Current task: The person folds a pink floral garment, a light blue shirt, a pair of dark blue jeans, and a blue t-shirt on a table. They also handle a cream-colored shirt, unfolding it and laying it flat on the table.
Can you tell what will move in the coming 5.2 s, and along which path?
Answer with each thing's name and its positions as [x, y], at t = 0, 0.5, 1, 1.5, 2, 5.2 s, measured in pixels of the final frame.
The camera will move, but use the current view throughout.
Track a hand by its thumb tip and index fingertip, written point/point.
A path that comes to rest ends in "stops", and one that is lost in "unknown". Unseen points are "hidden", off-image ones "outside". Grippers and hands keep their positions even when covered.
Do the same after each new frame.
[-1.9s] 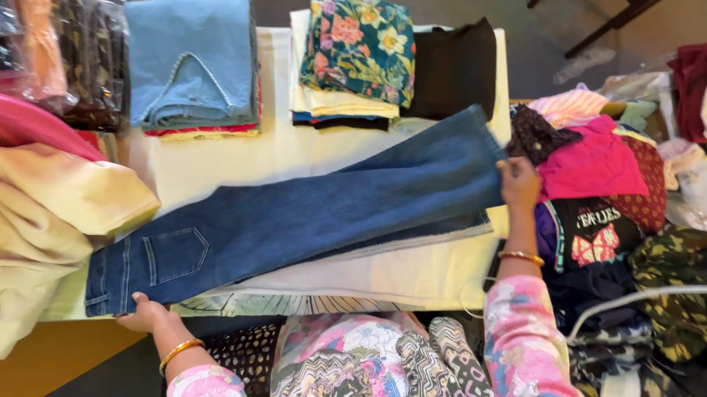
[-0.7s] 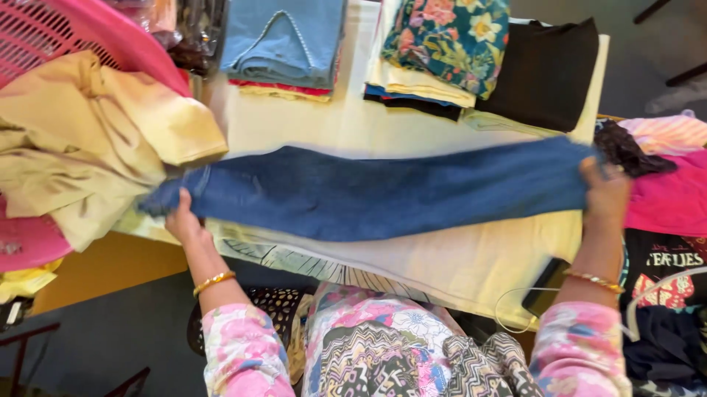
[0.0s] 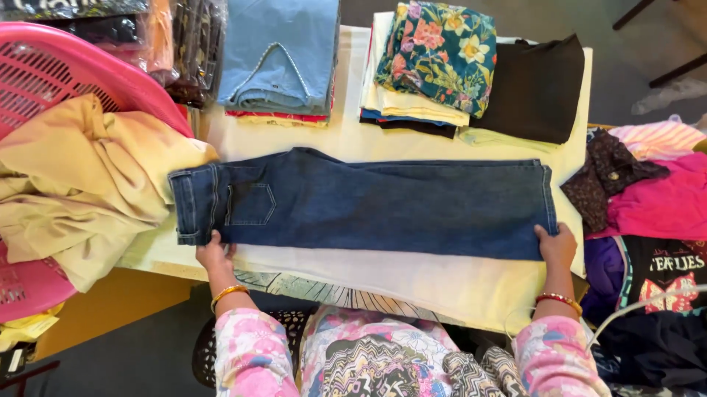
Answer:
dark blue jeans with white side stripe: [365, 206] [369, 210] [368, 212] [363, 209] [366, 213] [382, 179]
left hand: [215, 228]/[208, 228] [328, 171]/[334, 169] [311, 184]/[313, 175] [305, 186]/[305, 168] [297, 167]/[300, 157] [161, 137]/[143, 136]
right hand: [536, 224]/[552, 225] [500, 185]/[502, 173] [492, 179]/[498, 177] [409, 175]/[402, 170] [324, 186]/[326, 182] [591, 171]/[605, 154]

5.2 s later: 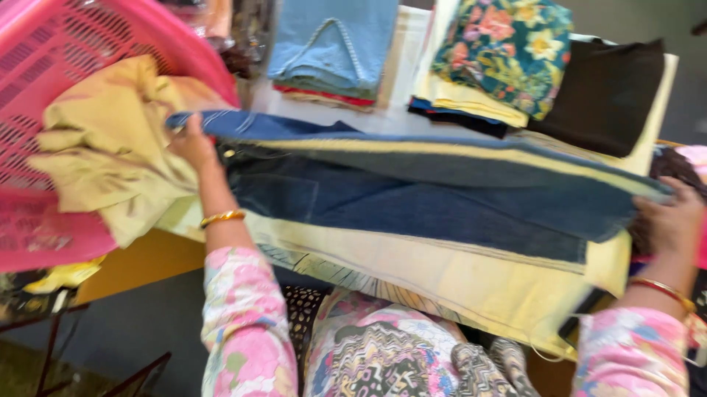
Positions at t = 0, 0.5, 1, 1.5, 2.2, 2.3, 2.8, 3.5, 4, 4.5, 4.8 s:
dark blue jeans with white side stripe: [414, 182] [378, 190] [442, 129] [431, 198] [452, 178] [450, 186] [453, 179] [463, 212] [444, 210] [430, 213] [428, 210]
left hand: [193, 115]/[176, 111] [198, 163]/[198, 162] [153, 64]/[169, 53] [211, 214]/[224, 192] [243, 158]/[253, 157] [250, 174]/[249, 175] [280, 185]/[259, 187] [275, 204]/[257, 183] [309, 180]/[312, 161] [316, 197]/[308, 172] [304, 194]/[308, 174]
right hand: [640, 198]/[659, 181] [563, 195]/[576, 190] outside outside [664, 162]/[680, 162] [653, 167]/[664, 163] [658, 153]/[649, 158] [659, 197]/[676, 199] [665, 209]/[681, 201] [621, 189]/[608, 167] [622, 203]/[609, 189]

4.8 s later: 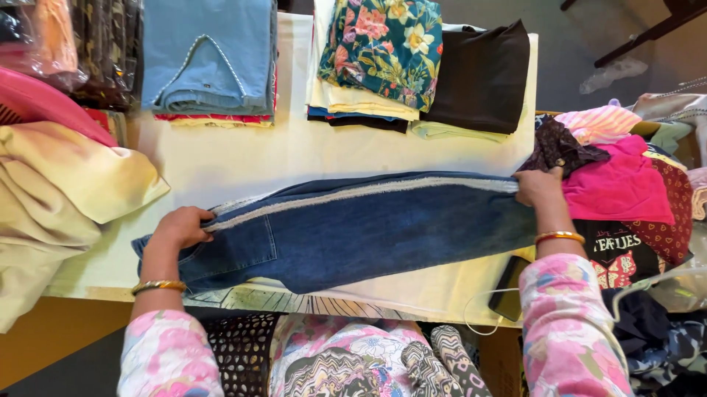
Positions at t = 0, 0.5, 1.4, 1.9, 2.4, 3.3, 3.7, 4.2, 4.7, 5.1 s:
dark blue jeans with white side stripe: [348, 232] [343, 185] [346, 216] [366, 216] [352, 208] [343, 222] [347, 218] [347, 216] [353, 220] [353, 218]
left hand: [210, 240]/[213, 217] [138, 241]/[140, 239] [183, 241]/[151, 252] [181, 224]/[167, 225] [143, 225]/[129, 218] [281, 199]/[288, 183] [294, 181]/[302, 177] [281, 177]/[276, 168] [344, 221]/[339, 193] [304, 249]/[292, 225]
right hand: [526, 192]/[514, 179] [545, 211]/[542, 210] [553, 211]/[560, 206] [544, 227]/[556, 218] [563, 216]/[570, 211] [411, 238]/[419, 209] [396, 242]/[406, 215] [397, 244]/[407, 216] [480, 242]/[504, 224] [517, 237]/[546, 221]

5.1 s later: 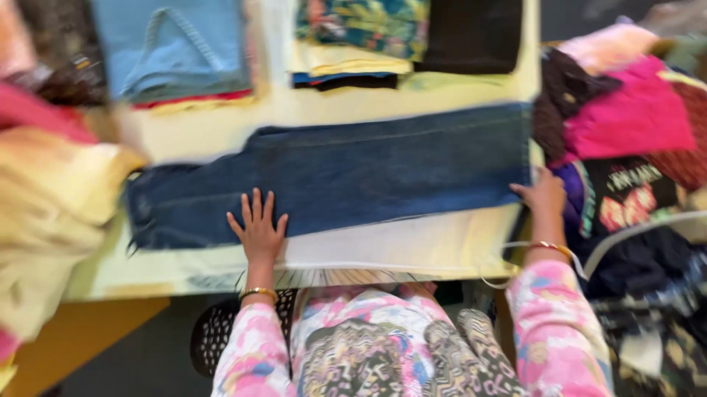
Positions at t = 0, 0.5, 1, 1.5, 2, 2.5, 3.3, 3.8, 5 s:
dark blue jeans with white side stripe: [337, 182] [359, 171] [354, 175] [341, 180] [342, 177] [321, 183] [325, 182] [355, 176] [412, 170]
left hand: [289, 218]/[274, 194] [187, 211]/[192, 212] [172, 207]/[151, 193] [166, 231]/[161, 227] [144, 189]/[139, 203] [151, 184]/[139, 188] [154, 204]/[107, 201] [235, 200]/[234, 190] [356, 178]/[343, 149]
right hand: [511, 189]/[542, 169] [531, 172]/[550, 172] [541, 183]/[555, 182] [529, 189]/[558, 181] [383, 156]/[391, 137] [263, 152]/[266, 124] [231, 209]/[217, 180] [328, 194]/[328, 182] [402, 185]/[411, 172]

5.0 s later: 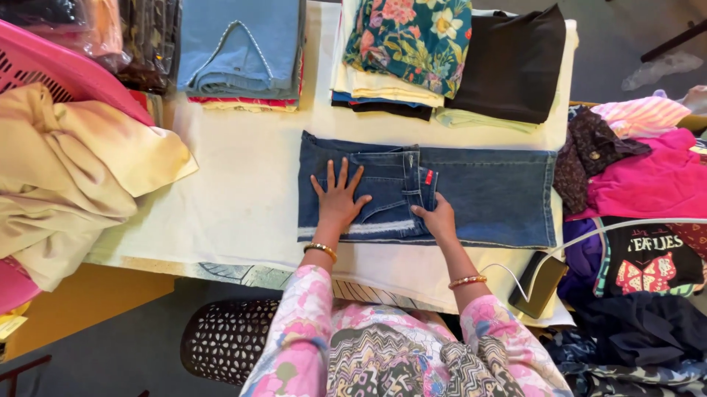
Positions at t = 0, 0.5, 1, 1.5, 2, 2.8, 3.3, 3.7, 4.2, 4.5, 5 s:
dark blue jeans with white side stripe: [425, 195] [419, 199] [418, 194] [428, 192] [376, 194] [429, 193] [399, 188] [397, 183] [410, 189] stops
left hand: [370, 196]/[361, 167] [393, 211]/[394, 186] [305, 200]/[286, 188] [386, 200]/[397, 194] [368, 207]/[364, 189] [370, 247]/[376, 241] [401, 232]/[396, 210] [326, 219]/[322, 212] [323, 234]/[319, 226] [321, 255]/[326, 249] [383, 208]/[380, 183]
right hand: [414, 208]/[424, 197] [397, 224]/[397, 199] [514, 213]/[551, 201] [495, 201]/[505, 179] [365, 247]/[367, 204] [415, 204]/[446, 184] [328, 182]/[333, 165] [346, 181]/[352, 175] [381, 200]/[387, 192] [390, 200]/[404, 197] [394, 200]/[405, 196]

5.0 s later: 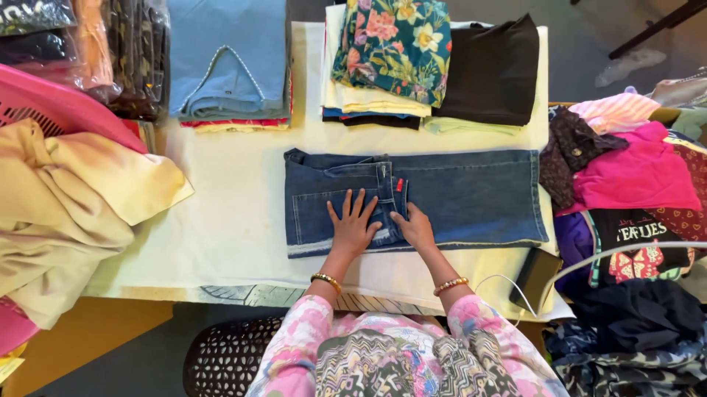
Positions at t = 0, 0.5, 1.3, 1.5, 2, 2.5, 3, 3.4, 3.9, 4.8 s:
dark blue jeans with white side stripe: [411, 202] [409, 199] [409, 200] [410, 198] [390, 204] [361, 208] [360, 203] [363, 209] [362, 208] [362, 174]
left hand: [381, 223]/[376, 199] [373, 161]/[371, 156] [398, 205]/[384, 175] [383, 205]/[374, 182] [324, 211]/[340, 203] [322, 207]/[315, 189] [337, 199]/[336, 178] [323, 199]/[310, 177] [319, 195]/[307, 174] [379, 208]/[397, 178]
right hand: [392, 214]/[401, 209] [396, 215]/[400, 215] [511, 213]/[552, 195] [518, 213]/[537, 208] [444, 200]/[453, 177] [362, 232]/[369, 195] [350, 231]/[350, 202] [378, 215]/[387, 186] [379, 216]/[387, 186] [429, 213]/[438, 197]

